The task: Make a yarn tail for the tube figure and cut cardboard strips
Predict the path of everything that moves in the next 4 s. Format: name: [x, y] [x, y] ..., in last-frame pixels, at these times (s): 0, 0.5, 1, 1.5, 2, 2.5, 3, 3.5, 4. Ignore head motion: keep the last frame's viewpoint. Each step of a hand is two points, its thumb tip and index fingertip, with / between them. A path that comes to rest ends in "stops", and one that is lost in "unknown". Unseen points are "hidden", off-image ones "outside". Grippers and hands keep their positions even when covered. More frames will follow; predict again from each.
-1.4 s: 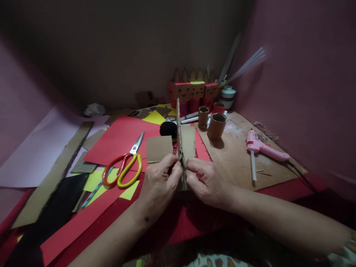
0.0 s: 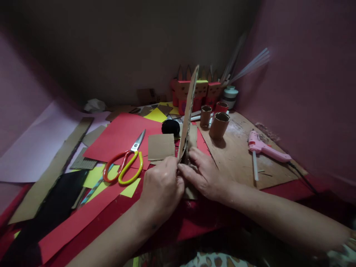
corrugated cardboard strip: [187, 119] [188, 128] [188, 133] [193, 134] [191, 134] [192, 132] [189, 136] stops
left hand: [177, 169]/[179, 173] [174, 165]/[173, 172] [176, 165]/[176, 172] [178, 166]/[180, 168] [176, 161]/[178, 169] [178, 165]/[181, 171] [182, 166]/[181, 164] [177, 161]/[180, 168] [177, 161]/[181, 165]
right hand: [182, 163]/[189, 170] [183, 161]/[183, 169] [184, 158]/[188, 165] [184, 167]/[181, 169] [182, 167]/[180, 171] [184, 172]/[179, 169] [183, 169]/[174, 166] [186, 168]/[174, 169] [183, 165]/[178, 156]

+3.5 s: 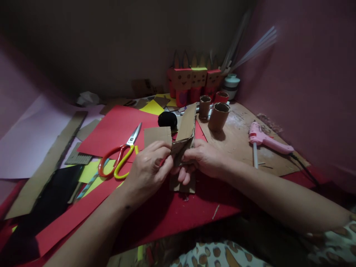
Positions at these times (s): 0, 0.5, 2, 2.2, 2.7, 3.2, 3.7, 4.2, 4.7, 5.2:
corrugated cardboard strip: [185, 132] [185, 131] [185, 129] [186, 133] [184, 135] [184, 135] [178, 131] [177, 130] [179, 129] [181, 122]
left hand: [172, 155]/[176, 162] [172, 155]/[177, 159] [178, 159]/[186, 144] [176, 157]/[185, 145] [170, 155]/[178, 149] [171, 155]/[181, 147] [168, 147]/[172, 154] [168, 143]/[173, 138] [167, 145]/[174, 145] [174, 150]/[177, 159]
right hand: [182, 162]/[170, 163] [178, 159]/[173, 149] [182, 156]/[176, 149] [179, 157]/[172, 152] [182, 164]/[170, 155] [182, 159]/[172, 152] [181, 164]/[168, 149] [183, 163]/[168, 151] [185, 161]/[171, 149] [183, 150]/[177, 140]

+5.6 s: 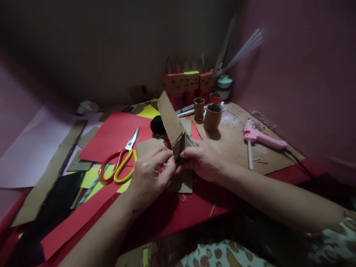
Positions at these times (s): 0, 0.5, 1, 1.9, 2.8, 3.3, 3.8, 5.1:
corrugated cardboard strip: [173, 126] [171, 125] [179, 129] [181, 131] [177, 131] [179, 131] [179, 131] [177, 134]
left hand: [173, 157]/[178, 161] [173, 159]/[176, 160] [172, 156]/[172, 161] [165, 154]/[164, 158] [169, 153]/[167, 160] [169, 154]/[166, 162] [170, 150]/[168, 162] [166, 152]/[160, 154]
right hand: [180, 156]/[175, 145] [178, 160]/[172, 148] [186, 151]/[183, 140] [178, 151]/[177, 153] [171, 149]/[169, 152] [172, 146]/[169, 151] [173, 146]/[170, 150] [173, 146]/[171, 149]

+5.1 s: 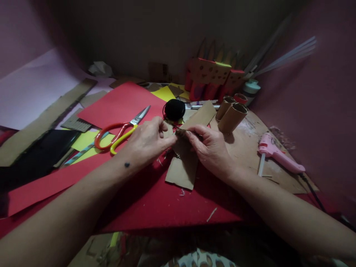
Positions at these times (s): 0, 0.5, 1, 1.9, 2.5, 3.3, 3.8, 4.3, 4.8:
corrugated cardboard strip: [195, 121] [190, 124] [191, 123] [196, 117] [191, 121] [191, 121] [189, 122] stops
left hand: [176, 137]/[169, 138] [177, 145]/[175, 147] [179, 146]/[179, 152] unknown
right hand: [186, 132]/[182, 136] [190, 131]/[185, 135] [181, 139]/[180, 142] [187, 135]/[186, 140] [188, 133]/[187, 133] [188, 141]/[191, 143] [186, 140]/[192, 143] [191, 139]/[190, 142] [186, 141]/[190, 144]

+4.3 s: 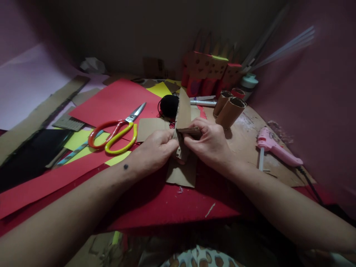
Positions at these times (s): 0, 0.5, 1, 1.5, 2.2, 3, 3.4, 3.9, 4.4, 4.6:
left hand: [179, 146]/[189, 152] [179, 146]/[184, 152] [181, 146]/[192, 149] [184, 139]/[189, 146] [181, 141]/[178, 149] [180, 143]/[183, 147] [182, 145]/[183, 149] [185, 139]/[186, 148] [182, 144]/[181, 146] [182, 144]/[180, 148]
right hand: [187, 136]/[186, 139] [182, 138]/[186, 140] [187, 133]/[188, 136] [195, 136]/[177, 137] [186, 132]/[183, 140] [186, 137]/[184, 139] [189, 133]/[187, 138] [187, 134]/[184, 140] stops

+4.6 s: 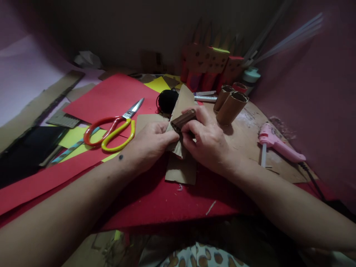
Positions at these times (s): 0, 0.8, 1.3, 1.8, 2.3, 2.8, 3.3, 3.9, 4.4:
corrugated cardboard strip: [182, 114] [183, 115] [182, 117] [182, 116] [183, 117] [185, 114] [186, 113] [186, 116] [190, 113]
left hand: [181, 140]/[180, 145] [181, 143]/[185, 146] [180, 145]/[187, 153] [181, 144]/[184, 149] [182, 140]/[186, 151] [180, 141]/[186, 148] [182, 142]/[187, 150] [183, 142]/[188, 146] [183, 141]/[185, 146]

